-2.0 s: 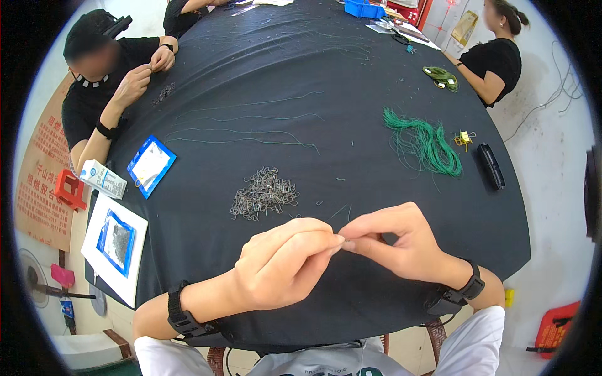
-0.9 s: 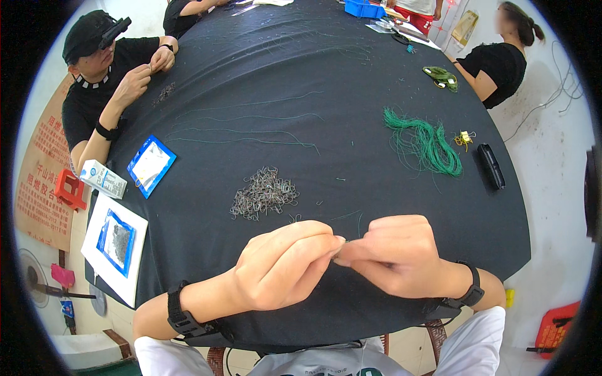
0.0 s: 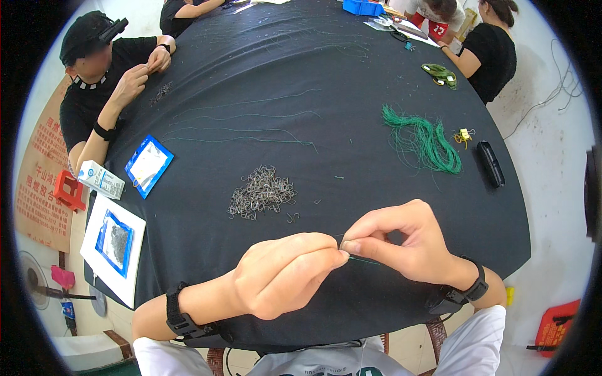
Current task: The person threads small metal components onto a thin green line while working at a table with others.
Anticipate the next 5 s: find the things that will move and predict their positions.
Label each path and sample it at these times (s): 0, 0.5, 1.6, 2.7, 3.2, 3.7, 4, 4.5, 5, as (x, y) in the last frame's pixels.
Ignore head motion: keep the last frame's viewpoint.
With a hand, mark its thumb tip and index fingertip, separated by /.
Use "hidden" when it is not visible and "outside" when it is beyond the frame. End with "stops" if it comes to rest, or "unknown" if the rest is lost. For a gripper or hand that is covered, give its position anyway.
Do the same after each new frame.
thin green line with hook: (357, 259) (345, 236) (341, 220) (335, 210) (339, 206) (386, 158) (393, 153) (369, 182) (383, 178)
left hand: (332, 257)/(336, 249) (333, 240)/(335, 229) (326, 225)/(331, 201) (326, 225)/(323, 219) (325, 214)/(328, 212) (319, 207)/(321, 209) (316, 205)/(318, 205) (310, 202)/(312, 198) (318, 220)/(321, 216)
right hand: (350, 246)/(345, 243) (340, 228)/(332, 237) (362, 214)/(347, 217) (348, 217)/(344, 219) (392, 173)/(377, 184) (480, 109)/(464, 98) (492, 106)/(482, 95) (460, 110)/(459, 91) (344, 219)/(340, 224)

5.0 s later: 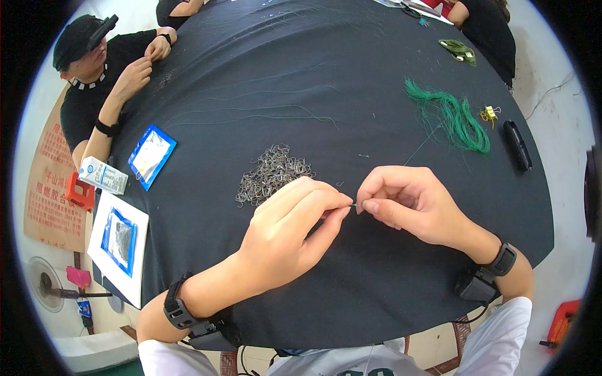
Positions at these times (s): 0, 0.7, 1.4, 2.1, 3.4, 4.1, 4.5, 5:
thin green line with hook: (414, 155) (417, 162) (412, 163) (413, 163) (425, 161) (278, 82) (265, 57) (259, 67)
right hand: (370, 204)/(365, 211) (365, 218)/(359, 221) (371, 215)/(361, 219) (367, 214)/(356, 215) (362, 211)/(359, 210) (399, 125)/(397, 130) (373, 63)/(374, 70) (353, 55)/(353, 57)

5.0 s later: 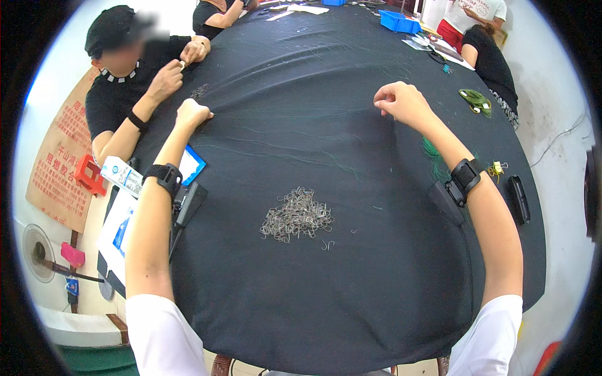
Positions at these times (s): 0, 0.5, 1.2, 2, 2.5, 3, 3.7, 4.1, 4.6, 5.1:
thin green line with hook: (293, 105) (293, 119) stops
thin green line: hidden hidden (448, 197) (364, 257) (364, 229) (364, 232) (364, 231) (437, 231) stops
small metal fishing hook: (329, 244) (329, 244) (329, 244) (329, 244) (329, 244) (334, 246) hidden hidden (370, 276) (367, 276)
left hand: (210, 116)/(198, 114) (211, 117)/(203, 116) (235, 151)/(232, 145) (356, 261)/(352, 256) (322, 233)/(319, 226) (329, 239)/(324, 232) (339, 259)/(336, 249) (357, 274)/(360, 265) (363, 273)/(360, 265) (359, 272)/(365, 264)
right hand: (379, 102)/(379, 103) (438, 128)/(438, 126) (452, 216)/(456, 211) (373, 256)/(369, 254) (378, 235)/(376, 236) (377, 237)/(375, 238) (378, 235)/(376, 236) (371, 265)/(361, 268) (376, 270)/(368, 274) (374, 268)/(364, 272)

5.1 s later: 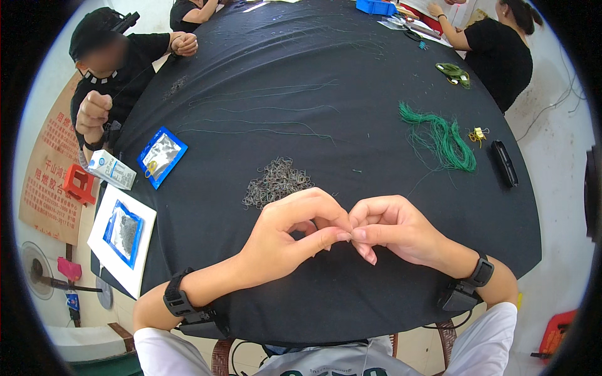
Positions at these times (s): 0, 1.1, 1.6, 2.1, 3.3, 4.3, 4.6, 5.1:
small metal fishing hook: (351, 236) (352, 229) (346, 223) (346, 223) (347, 231) (349, 232) (346, 226) (346, 225)
left hand: (343, 234)/(348, 225) (346, 232)/(350, 231) (339, 228)/(340, 219) (338, 227)/(337, 218) (334, 231)/(339, 224) (338, 234)/(340, 227) (335, 228)/(337, 222) (335, 227)/(337, 219)
right hand: (358, 229)/(348, 235) (355, 224)/(355, 218) (355, 225)/(354, 216) (355, 226)/(355, 217) (354, 228)/(349, 231) (355, 232)/(356, 228) stops

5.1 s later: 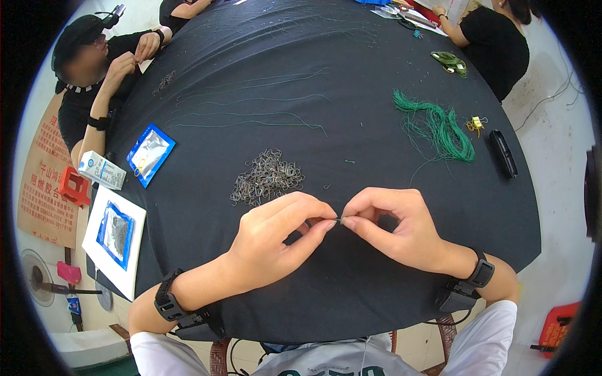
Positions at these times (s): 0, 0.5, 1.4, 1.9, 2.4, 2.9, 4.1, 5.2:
thin green line: (414, 175) (415, 174) (415, 174) (415, 174) (281, 215) (329, 255) (340, 226) (345, 221)
small metal fishing hook: (338, 220) (338, 224) (339, 225) (336, 224) (238, 125) (264, 143) (340, 230) (337, 222)
left hand: (326, 222)/(328, 214) (325, 225)/(327, 219) (327, 228)/(331, 220) (323, 226)/(327, 220) (227, 127)/(239, 126) (251, 142)/(261, 144) (327, 224)/(335, 228) (327, 221)/(334, 228)
right hand: (350, 222)/(347, 218) (347, 221)/(342, 225) (347, 224)/(342, 228) (344, 223)/(337, 224) (333, 274)/(322, 256) (383, 192)/(380, 184) (358, 239)/(354, 224) (360, 221)/(358, 215)

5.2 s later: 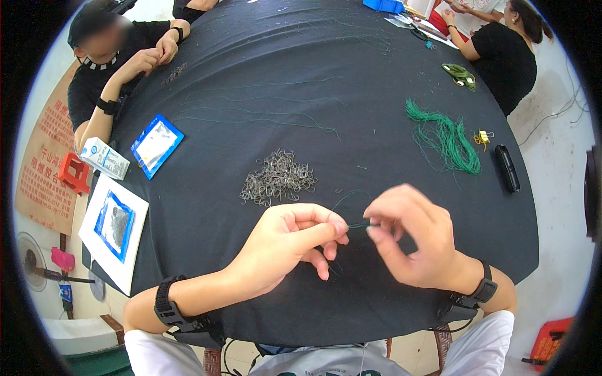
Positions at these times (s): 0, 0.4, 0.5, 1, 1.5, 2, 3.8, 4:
thin green line: (357, 226) (353, 219) (348, 219) (348, 215) (351, 208) (354, 217) (355, 251) (356, 238)
small metal fishing hook: (349, 227) (344, 220) (345, 220) (344, 216) (344, 208) (348, 218) hidden hidden
left hand: (340, 224)/(345, 232) (336, 218)/(339, 222) (336, 219)/(339, 223) (333, 217)/(339, 218) (331, 210)/(333, 203) (333, 219)/(336, 214) (339, 248)/(349, 245) (336, 243)/(345, 236)
right hand: (373, 226)/(372, 220) (373, 214)/(367, 204) (368, 219)/(359, 207) (364, 217)/(359, 212) (354, 242)/(352, 233) (357, 243)/(352, 229) (354, 254)/(347, 248) (356, 263)/(351, 255)

